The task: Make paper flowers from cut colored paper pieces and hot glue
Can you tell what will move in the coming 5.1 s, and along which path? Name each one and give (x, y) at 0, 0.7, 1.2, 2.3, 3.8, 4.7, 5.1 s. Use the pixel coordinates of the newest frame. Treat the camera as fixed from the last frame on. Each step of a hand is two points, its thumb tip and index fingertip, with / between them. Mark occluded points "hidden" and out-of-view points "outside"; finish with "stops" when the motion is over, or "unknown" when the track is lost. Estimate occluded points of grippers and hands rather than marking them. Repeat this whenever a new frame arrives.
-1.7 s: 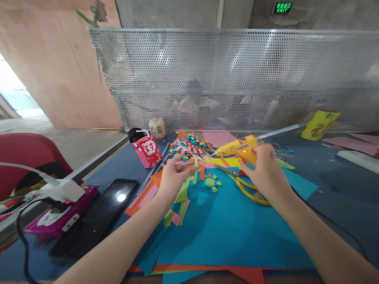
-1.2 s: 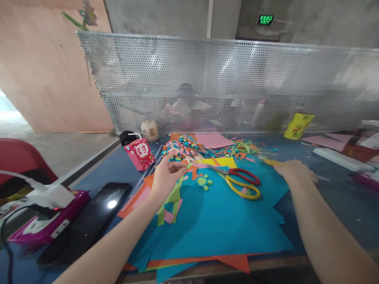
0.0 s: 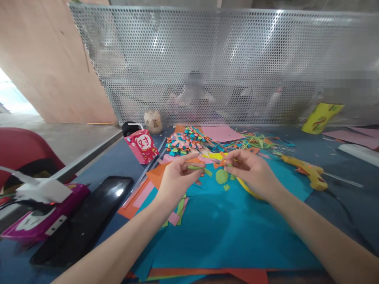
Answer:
green, blue and orange paper flower: (221, 176) (220, 179) (220, 178) (225, 179) (219, 176) (224, 176) (214, 169)
light green paper strip: (196, 168) (197, 168) (196, 170) (210, 184) (198, 164) (207, 195) (213, 194)
left hand: (206, 170)/(200, 154) (210, 171)/(204, 157) (213, 174)/(204, 154) (208, 172)/(207, 159) (207, 167)/(207, 164) (209, 175)/(211, 168) (205, 175)/(200, 165)
right hand: (225, 168)/(228, 162) (223, 172)/(225, 165) (225, 171)/(227, 165) (233, 208)/(222, 205) (223, 170)/(227, 165) (232, 176)/(236, 178) (244, 160)/(240, 147)

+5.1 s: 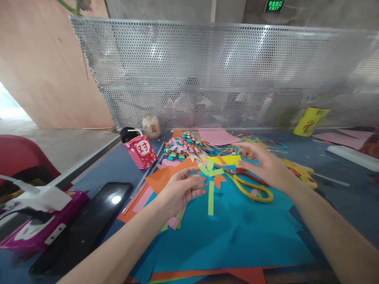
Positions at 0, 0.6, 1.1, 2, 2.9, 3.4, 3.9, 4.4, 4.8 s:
yellow hot glue gun: (301, 172) (299, 169) (276, 149) (237, 167) (239, 167) (280, 154) (304, 174) stops
green, blue and orange paper flower: (211, 173) (201, 164) (196, 163) (196, 163) (195, 163) (196, 163) (203, 165) (206, 166) (209, 169)
light green paper strip: (211, 197) (201, 186) (201, 182) (205, 184) (204, 184) (206, 183) (212, 186) (214, 185) (215, 179)
left hand: (203, 179)/(199, 169) (196, 169)/(191, 166) (191, 168)/(187, 166) (193, 170)/(188, 168) (194, 170)/(187, 169) (194, 170)/(188, 167) (197, 173)/(193, 169) (202, 174)/(196, 170) (207, 177)/(199, 172)
right hand: (239, 164)/(235, 151) (285, 164)/(311, 178) (267, 164)/(286, 150) (243, 182)/(247, 175) (249, 182)/(248, 174) (274, 169)/(285, 165) (240, 184)/(245, 183) (215, 192)/(228, 202) (214, 187)/(227, 199)

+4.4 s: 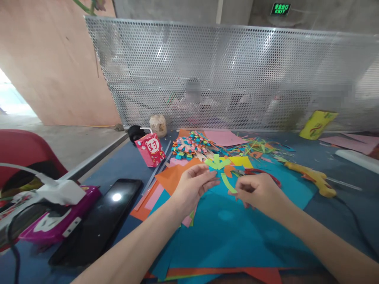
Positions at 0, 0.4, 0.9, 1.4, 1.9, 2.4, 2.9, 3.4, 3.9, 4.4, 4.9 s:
green, blue and orange paper flower: (219, 165) (223, 167) (227, 170) (227, 170) (228, 170) (233, 175) (227, 177) stops
left hand: (215, 172)/(209, 168) (223, 175)/(213, 170) (228, 178)/(217, 172) (227, 178)/(217, 171) (223, 175)/(215, 170) (220, 176)/(220, 175) (218, 170)/(216, 161) (220, 172)/(219, 168) (223, 172)/(220, 169) (223, 176)/(221, 170) (221, 175)/(219, 166)
right hand: (229, 191)/(242, 201) (228, 185)/(241, 198) (227, 184)/(241, 199) (229, 179)/(237, 195) (234, 176)/(242, 191) (237, 174)/(233, 175) (234, 183)/(237, 185) stops

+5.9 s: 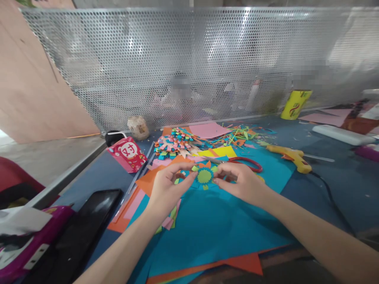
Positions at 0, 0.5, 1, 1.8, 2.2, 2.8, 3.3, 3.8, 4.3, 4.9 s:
green, blue and orange paper flower: (204, 175) (205, 177) (205, 177) (204, 174) (203, 174) (203, 173) (202, 172) (211, 173) (212, 169) (208, 173)
left hand: (196, 173)/(195, 168) (198, 175)/(198, 164) (198, 174)/(199, 165) (202, 176)/(196, 166) (202, 176)/(195, 168) (201, 176)/(192, 167) (198, 175)/(193, 166) (197, 180)/(205, 172) (210, 179)/(200, 162) (209, 182)/(202, 166)
right hand: (214, 180)/(215, 181) (214, 181)/(215, 183) (214, 181)/(215, 183) (217, 178)/(214, 180) (212, 180)/(214, 180) (216, 176)/(215, 177) (218, 170)/(217, 173) (216, 175)/(218, 174) (216, 174)/(217, 170) (214, 177)/(216, 175)

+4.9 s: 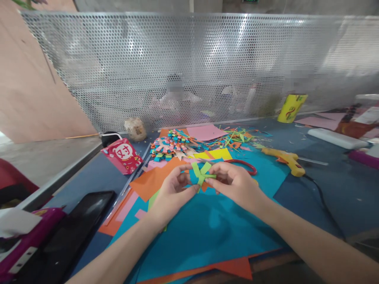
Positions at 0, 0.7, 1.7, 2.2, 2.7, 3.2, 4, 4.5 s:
red and yellow scissors: (237, 166) (237, 166) (226, 168) (232, 151) (217, 170) stops
green, blue and orange paper flower: (201, 176) (201, 175) (187, 166) (177, 161) stops
left hand: (202, 185)/(196, 169) (203, 184)/(197, 171) (190, 173)/(185, 172) (179, 165)/(175, 166) (174, 162)/(173, 165) (176, 161)/(175, 165) stops
right hand: (207, 180)/(209, 178) (206, 180)/(208, 178) (236, 175)/(237, 172) (234, 160)/(233, 152) (221, 179)/(221, 167) stops

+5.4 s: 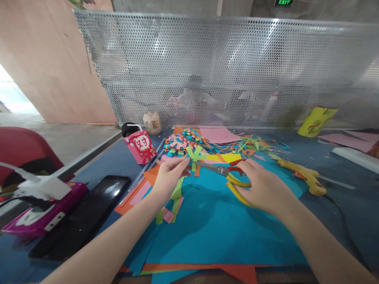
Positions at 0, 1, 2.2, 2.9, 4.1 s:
red and yellow scissors: (230, 174) (256, 169) (283, 179) stops
green, blue and orange paper flower: (194, 157) (189, 155) (221, 167) (215, 178) (228, 164)
left hand: (193, 159)/(192, 161) (185, 158)/(183, 160) (190, 156)/(194, 158) (207, 167)/(205, 176) (205, 191)/(210, 179)
right hand: (231, 181)/(234, 171) (250, 167)/(264, 166) (228, 170)/(230, 180) (224, 181)/(228, 190) (235, 167)/(239, 176)

